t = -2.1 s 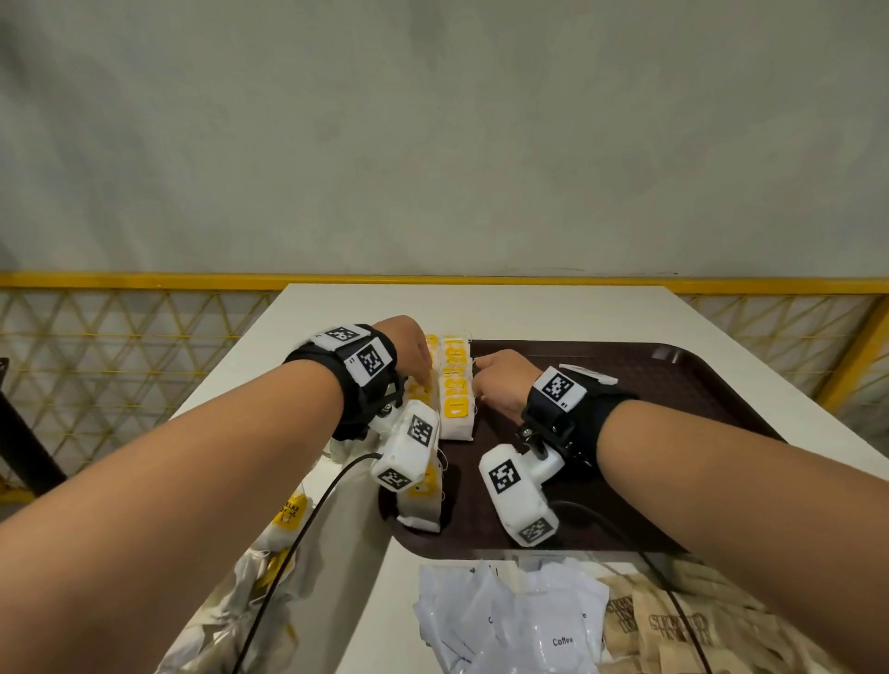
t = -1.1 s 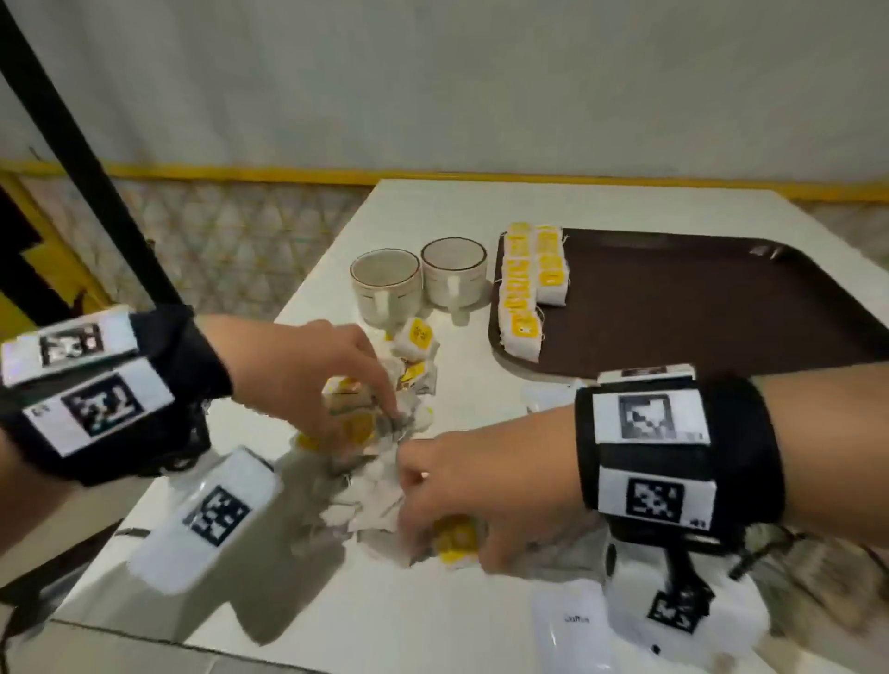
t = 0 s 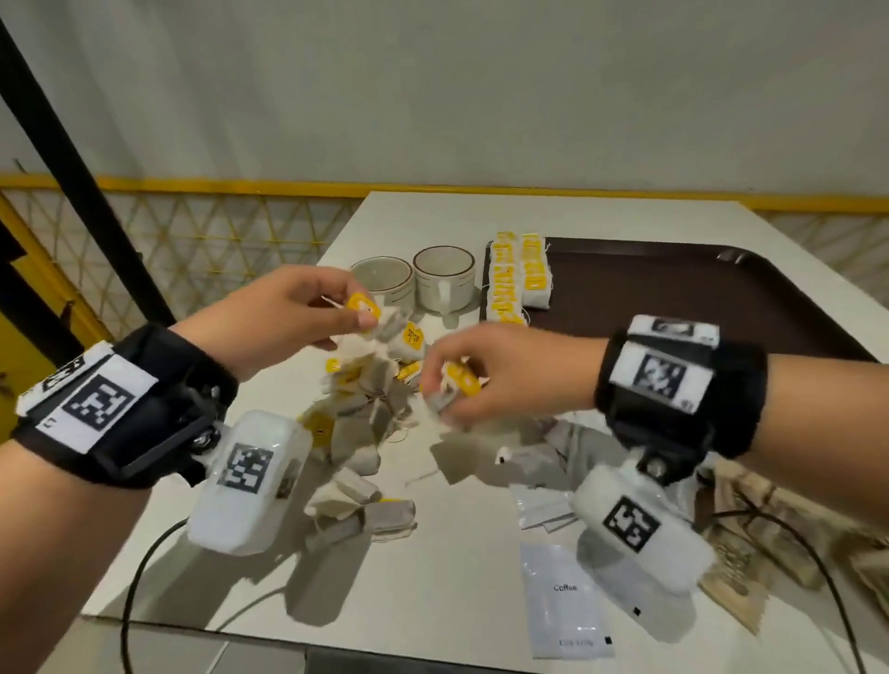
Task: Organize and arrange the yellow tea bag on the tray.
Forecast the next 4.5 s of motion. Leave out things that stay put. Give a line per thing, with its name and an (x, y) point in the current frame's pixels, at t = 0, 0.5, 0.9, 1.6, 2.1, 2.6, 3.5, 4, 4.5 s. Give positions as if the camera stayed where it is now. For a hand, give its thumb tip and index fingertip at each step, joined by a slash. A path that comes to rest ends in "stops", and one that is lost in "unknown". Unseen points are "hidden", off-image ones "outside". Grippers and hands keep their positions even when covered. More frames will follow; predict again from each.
yellow-tagged tea bag: (375, 314) (589, 262) (569, 294) (586, 321) (594, 330) (602, 333) (602, 374) (571, 335) (576, 337)
yellow-tagged tea bag: hidden hidden hidden (673, 354) (653, 368) (643, 376) (631, 354) (653, 444) (663, 453)
yellow-tagged tea bag: (454, 385) (638, 296) (645, 329) (682, 318) (652, 325) (657, 323) (660, 314) (675, 334) (675, 403)
left hand: (375, 316)/(373, 319) (593, 265)/(598, 267) (575, 300)/(573, 294) (566, 306)/(585, 290) (582, 313)/(576, 286) (600, 311)/(602, 309) (650, 322)/(623, 364) (568, 319)/(590, 301) (578, 322)/(574, 301)
right hand: (438, 415)/(423, 399) (627, 253)/(610, 269) (651, 278)/(632, 293) (631, 309)/(628, 302) (618, 316)/(589, 313) (613, 320)/(608, 316) (634, 301)/(623, 294) (632, 359)/(629, 349) (644, 458)/(656, 430)

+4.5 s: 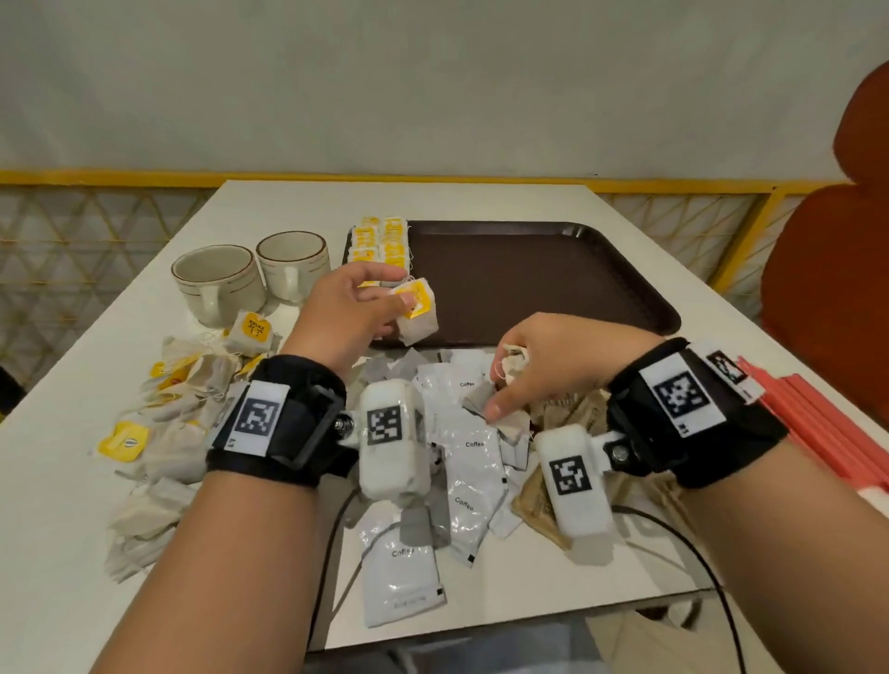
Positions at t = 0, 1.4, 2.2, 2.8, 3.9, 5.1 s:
yellow-tagged tea bag: (414, 308) (441, 307) (445, 309) (436, 292) (436, 293) (441, 317)
yellow-tagged tea bag: (495, 407) (462, 317) (500, 306) (472, 312) (454, 309) (446, 326)
yellow-tagged tea bag: (514, 363) (510, 290) hidden hidden (506, 293) (454, 312)
left hand: (415, 294)/(408, 273) (438, 300)/(426, 284) (449, 303)/(464, 302) (452, 292)/(457, 297) (432, 296)/(439, 281) (444, 293)/(449, 298)
right hand: (476, 414)/(491, 388) (455, 309)/(464, 295) (496, 242)/(467, 280) (474, 271)/(457, 293) (457, 292)/(465, 293) (451, 315)/(458, 300)

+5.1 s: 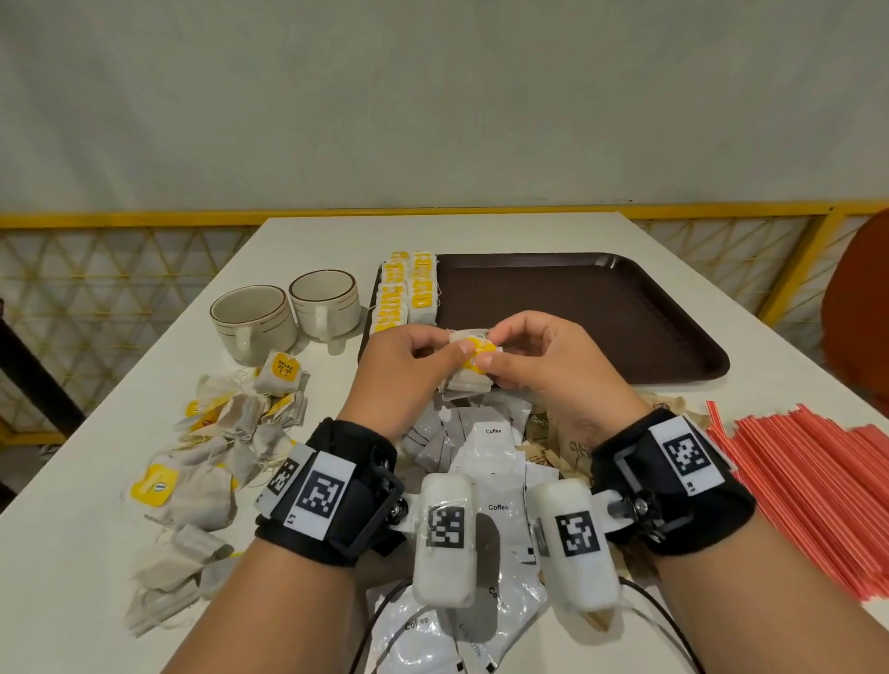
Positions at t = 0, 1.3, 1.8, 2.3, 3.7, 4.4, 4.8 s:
yellow-tagged tea bag: (465, 361) (426, 304) (423, 312) stops
yellow-tagged tea bag: (471, 371) (427, 319) hidden hidden hidden hidden hidden
yellow-tagged tea bag: (479, 354) (430, 334) (432, 343) (432, 343) (432, 343) (432, 343) (426, 336)
left hand: (469, 338)/(474, 342) (418, 296)/(431, 287) (412, 286)/(418, 286) (409, 296)/(414, 296) (413, 295)/(408, 297) (417, 306)/(410, 300) (426, 305)/(412, 307)
right hand: (475, 359)/(484, 344) (430, 323)/(435, 318) (449, 320)/(448, 309) (433, 317)/(431, 318) (441, 297)/(437, 290) (445, 306)/(438, 301) (433, 335)/(435, 323)

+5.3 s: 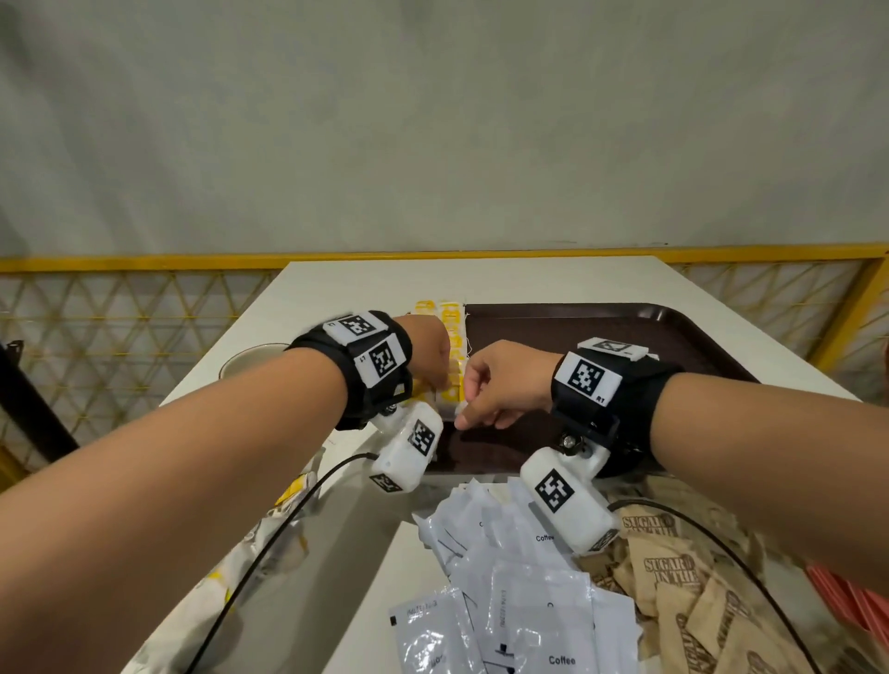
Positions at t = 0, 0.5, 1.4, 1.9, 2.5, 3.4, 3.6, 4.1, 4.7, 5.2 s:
yellow-tagged tea bag: hidden hidden hidden hidden hidden hidden (143, 610) (136, 600) (130, 592) (134, 553)
yellow-tagged tea bag: (296, 449) (296, 449) (296, 449) (296, 449) (296, 449) (296, 449) (296, 449) (284, 455) (330, 446) hidden
yellow-tagged tea bag: hidden hidden hidden hidden hidden hidden (278, 499) (278, 499) (278, 499) (296, 469)
left hand: (449, 382)/(438, 377) (429, 336)/(438, 345) (436, 351)/(426, 348) (428, 354)/(426, 357) (431, 365)/(424, 367) (438, 353)/(424, 354) (426, 290)/(416, 293) outside/(217, 553) (147, 561)/(183, 517) (141, 511)/(166, 492)
right hand: (455, 424)/(470, 401) (474, 415)/(481, 403) (467, 416)/(470, 402) (477, 394)/(467, 390) (468, 426)/(443, 428) (464, 387)/(460, 382) (461, 360)/(450, 341) (291, 522)/(277, 457) (321, 499)/(328, 464) (302, 436)/(302, 429)

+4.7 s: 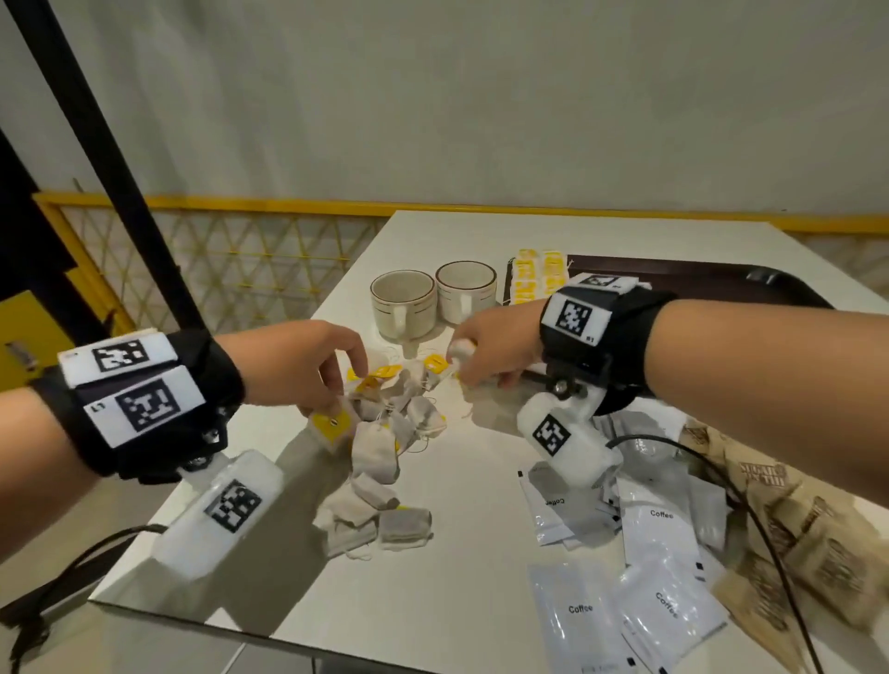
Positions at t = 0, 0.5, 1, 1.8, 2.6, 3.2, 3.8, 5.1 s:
yellow-tagged tea bag: (333, 424) (337, 398) (341, 411) (609, 298) (609, 329) (686, 293) (644, 376) (651, 352)
yellow-tagged tea bag: hidden hidden hidden (607, 273) (582, 304) (616, 352) (589, 324) hidden
yellow-tagged tea bag: (460, 353) hidden hidden (711, 328) (666, 372) (722, 338) (712, 384) (704, 364)
yellow-tagged tea bag: (435, 368) (436, 365) (436, 353) (733, 343) (684, 335) (763, 293) (721, 341) (721, 327)
left hand: (343, 407)/(367, 380) (340, 371)/(358, 360) (341, 430)/(337, 404) (624, 293)/(623, 288) (604, 311)/(609, 303) (617, 317)/(619, 317) (593, 344)/(609, 316) (644, 344)/(664, 334)
right hand: (460, 385)/(458, 366) (438, 342)/(435, 338) (424, 390)/(435, 365) (667, 289)/(676, 279) (618, 342)/(634, 340) (694, 287)/(706, 285) (655, 359)/(643, 345) (657, 332)/(653, 325)

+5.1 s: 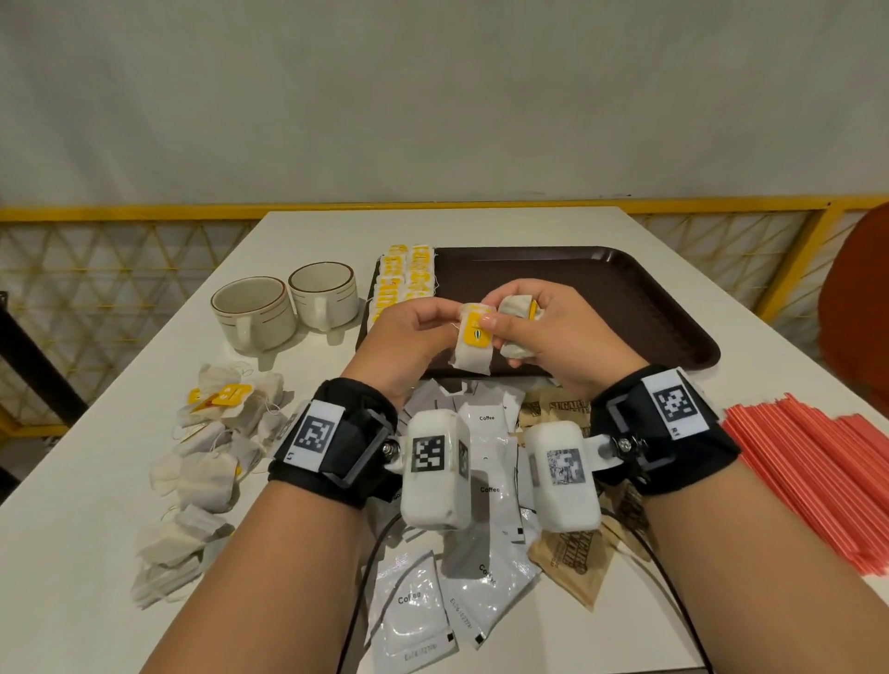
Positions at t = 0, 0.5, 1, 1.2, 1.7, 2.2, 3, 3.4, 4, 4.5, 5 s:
yellow-tagged tea bag: (474, 338) (478, 346) (462, 352) (458, 346) (446, 332) (446, 358) (448, 312) (468, 327) (439, 317) (426, 333) (420, 334)
yellow-tagged tea bag: hidden hidden hidden (475, 322) (457, 296) (463, 324) (468, 342) (481, 335) (444, 323) (426, 341) (419, 345)
yellow-tagged tea bag: (515, 343) (525, 327) (516, 335) (511, 341) (481, 416) stops
yellow-tagged tea bag: (520, 308) (514, 307) (499, 314) (495, 309) (537, 318) (524, 310) (518, 310) (523, 306) (532, 304) (521, 315) (467, 317)
left hand: (472, 330)/(483, 319) (471, 332)/(495, 338) (484, 315)/(486, 336) (486, 318)/(479, 335) (447, 300)/(454, 315) (459, 325)/(460, 339) (446, 315)/(442, 304) (456, 308)/(469, 307) (436, 312)/(429, 299) (424, 328)/(423, 317) (412, 318)/(415, 312)
right hand: (479, 317)/(475, 311) (508, 289)/(496, 286) (493, 291)/(480, 295) (495, 289)/(470, 294) (494, 302)/(487, 292) (483, 319)/(457, 276) (473, 326)/(478, 321) (480, 312)/(485, 308) (496, 307)/(493, 306) (491, 322)/(483, 322) (445, 338)/(447, 333)

